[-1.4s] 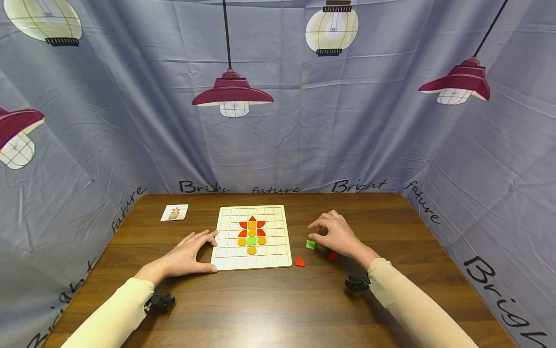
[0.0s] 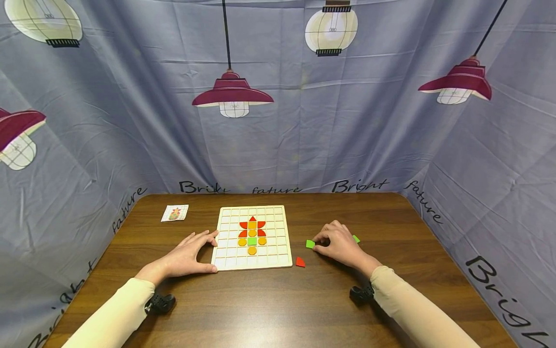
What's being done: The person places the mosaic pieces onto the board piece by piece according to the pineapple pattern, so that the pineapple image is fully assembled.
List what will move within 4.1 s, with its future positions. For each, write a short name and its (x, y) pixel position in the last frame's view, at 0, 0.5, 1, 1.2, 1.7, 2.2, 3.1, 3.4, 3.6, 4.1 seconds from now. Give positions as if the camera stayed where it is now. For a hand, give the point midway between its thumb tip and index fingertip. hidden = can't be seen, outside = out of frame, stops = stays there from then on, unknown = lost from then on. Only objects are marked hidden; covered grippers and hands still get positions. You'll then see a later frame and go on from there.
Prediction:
green square tile: (310, 244) (310, 244) (296, 239) (281, 242) (264, 249) stops
right hand: (318, 247) (318, 247) (304, 242) (290, 244) (273, 250) (271, 251) (276, 245) (304, 233) (322, 228) (355, 232)

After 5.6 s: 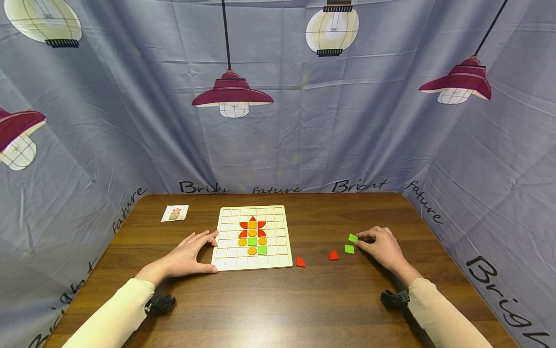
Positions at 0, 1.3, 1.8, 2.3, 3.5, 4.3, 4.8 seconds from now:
green square tile: (353, 238) (309, 228) (252, 244) (242, 250) stops
right hand: (362, 241) (318, 231) (261, 245) (252, 251) (300, 234) (341, 256) (336, 257)

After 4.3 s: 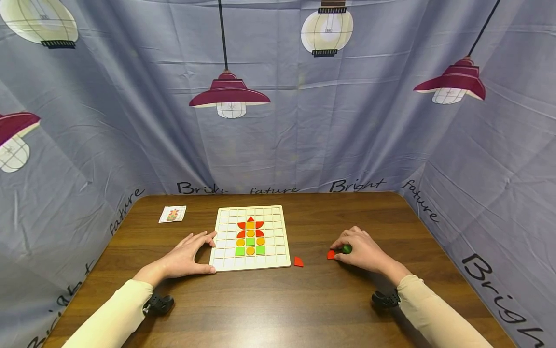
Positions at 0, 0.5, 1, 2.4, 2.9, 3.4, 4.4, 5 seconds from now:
red quarter-circle tile: (331, 255) (328, 255) (326, 253) (328, 255) (327, 255) (314, 251) (261, 257) (260, 259)
right hand: (338, 255) (333, 256) (329, 255) (334, 257) (334, 258) (320, 254) (267, 262) (268, 260)

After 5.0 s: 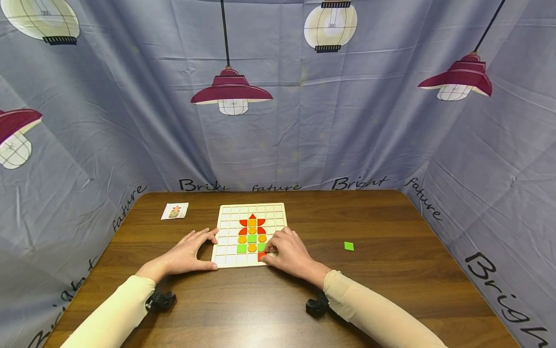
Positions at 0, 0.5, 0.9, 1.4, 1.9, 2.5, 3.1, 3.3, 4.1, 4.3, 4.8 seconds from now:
green square tile: (349, 246) (349, 246) (349, 246) (349, 246) (349, 246) (347, 247) (316, 242) (295, 243) (252, 258) stops
right hand: (269, 258) (299, 239) (338, 238) (356, 246) (357, 248) (356, 249) (325, 245) (304, 246) (262, 259) (262, 258) (266, 250)

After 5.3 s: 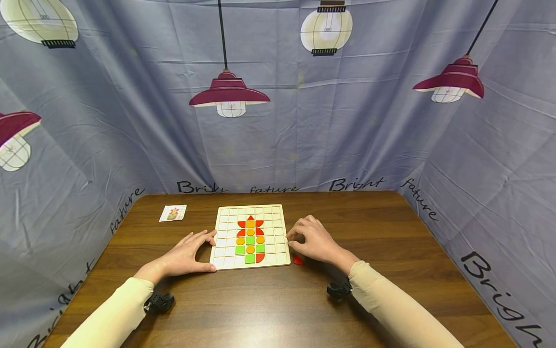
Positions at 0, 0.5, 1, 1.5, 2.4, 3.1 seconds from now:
red quarter-circle tile: (298, 260) (297, 260) (305, 257) (305, 257) (304, 257) (248, 253)
right hand: (294, 243) (303, 261) (309, 260) (310, 259) (312, 259) (258, 254)

